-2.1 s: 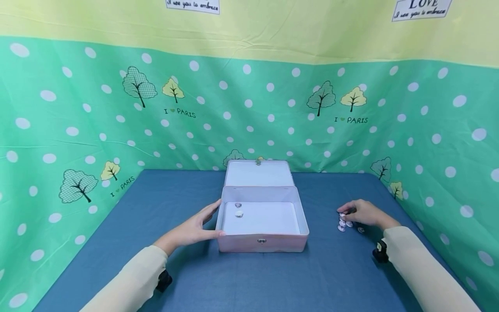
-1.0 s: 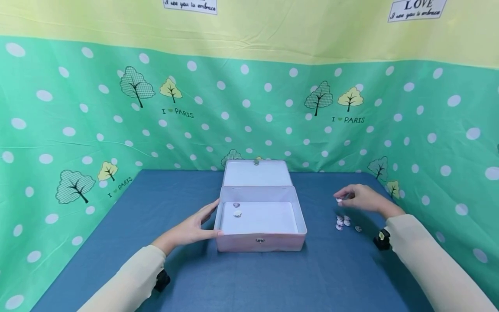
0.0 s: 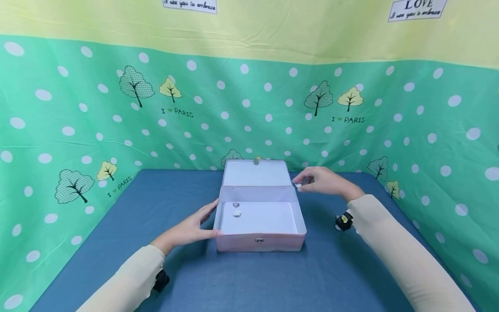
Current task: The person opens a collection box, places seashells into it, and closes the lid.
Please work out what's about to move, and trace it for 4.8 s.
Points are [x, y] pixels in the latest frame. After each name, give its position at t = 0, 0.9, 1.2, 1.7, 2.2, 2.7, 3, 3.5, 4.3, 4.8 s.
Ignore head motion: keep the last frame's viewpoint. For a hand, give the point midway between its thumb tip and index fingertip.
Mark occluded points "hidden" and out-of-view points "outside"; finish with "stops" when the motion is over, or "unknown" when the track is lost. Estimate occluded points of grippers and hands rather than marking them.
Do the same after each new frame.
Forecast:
small white seashell: [299, 185] [261, 183] [258, 186] [242, 218] stops
right hand: [293, 187] [255, 186] [250, 189] [248, 190] [252, 190] [264, 189] [276, 189] [307, 196] [333, 212] [334, 220]

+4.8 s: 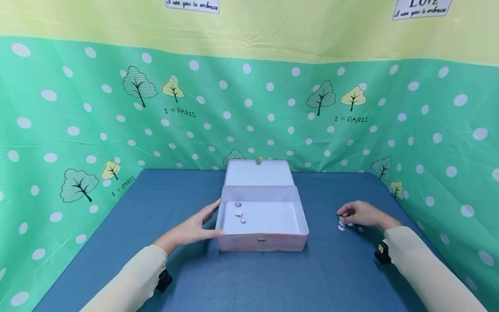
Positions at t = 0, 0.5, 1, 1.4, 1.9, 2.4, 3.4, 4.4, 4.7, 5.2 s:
small white seashell: [342, 218] [342, 218] [343, 214] [344, 204] [333, 196] [307, 187] [260, 186] [226, 222] stops
right hand: [337, 220] [337, 221] [338, 216] [340, 206] [327, 197] [301, 189] [253, 189] [248, 191] [250, 191] [265, 189]

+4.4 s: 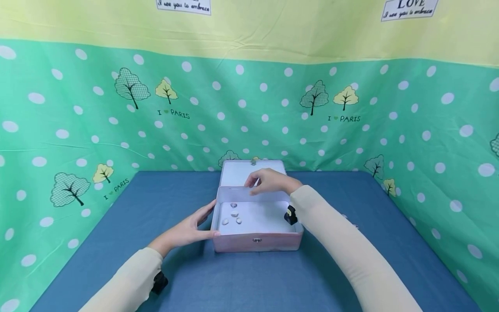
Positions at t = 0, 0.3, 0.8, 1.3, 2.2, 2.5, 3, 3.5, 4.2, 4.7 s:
right hand: [244, 192] [246, 192] [261, 189] [286, 194] [330, 210] [336, 215] [339, 219] [339, 219] [338, 219] [338, 211]

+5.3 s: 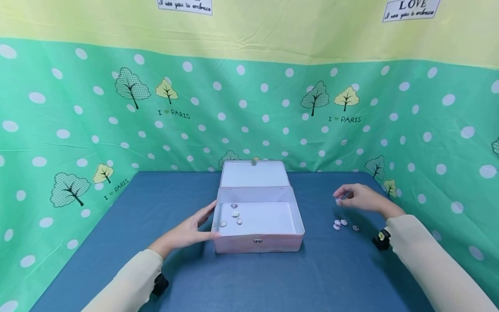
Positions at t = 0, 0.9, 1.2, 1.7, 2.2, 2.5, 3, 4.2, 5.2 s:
small purple-white seashell: [338, 200] [295, 187] [280, 184] [262, 187] [254, 189] [252, 191] [254, 208] stops
right hand: [333, 202] [290, 188] [274, 187] [256, 189] [247, 192] [245, 192] [247, 192] [288, 187] [329, 207]

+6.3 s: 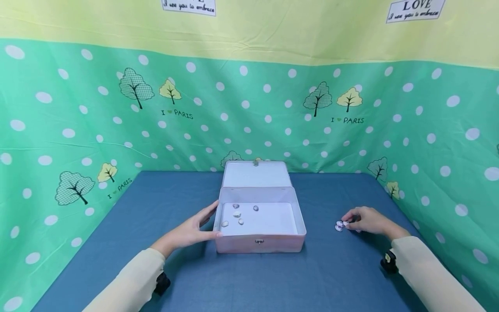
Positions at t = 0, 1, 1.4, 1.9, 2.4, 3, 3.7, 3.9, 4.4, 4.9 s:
small white seashell: [345, 224] [347, 214] [344, 205] [331, 198] [308, 191] [280, 185] [267, 187] [266, 188] [246, 207] [246, 207]
right hand: [342, 227] [343, 217] [340, 207] [327, 199] [303, 192] [275, 187] [261, 189] [261, 190] [264, 189] [274, 191]

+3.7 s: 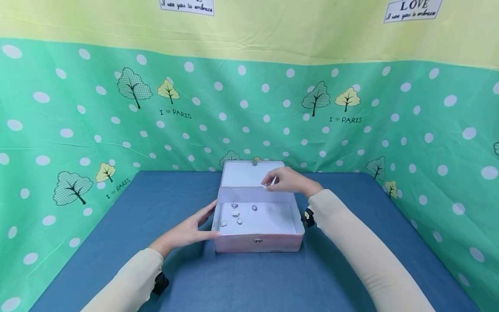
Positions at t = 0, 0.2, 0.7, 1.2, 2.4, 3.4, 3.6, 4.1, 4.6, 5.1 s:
small white seashell: [265, 186] [264, 188] [245, 207] stops
small purple-white seashell: [338, 223] [338, 223] [338, 223] [338, 223] [338, 223] [337, 223] [338, 223] [337, 223] [337, 220] [334, 212]
right hand: [260, 188] [260, 190] [262, 189] [273, 190] [325, 209] [334, 226] [334, 227] [334, 226] [334, 222] [329, 214]

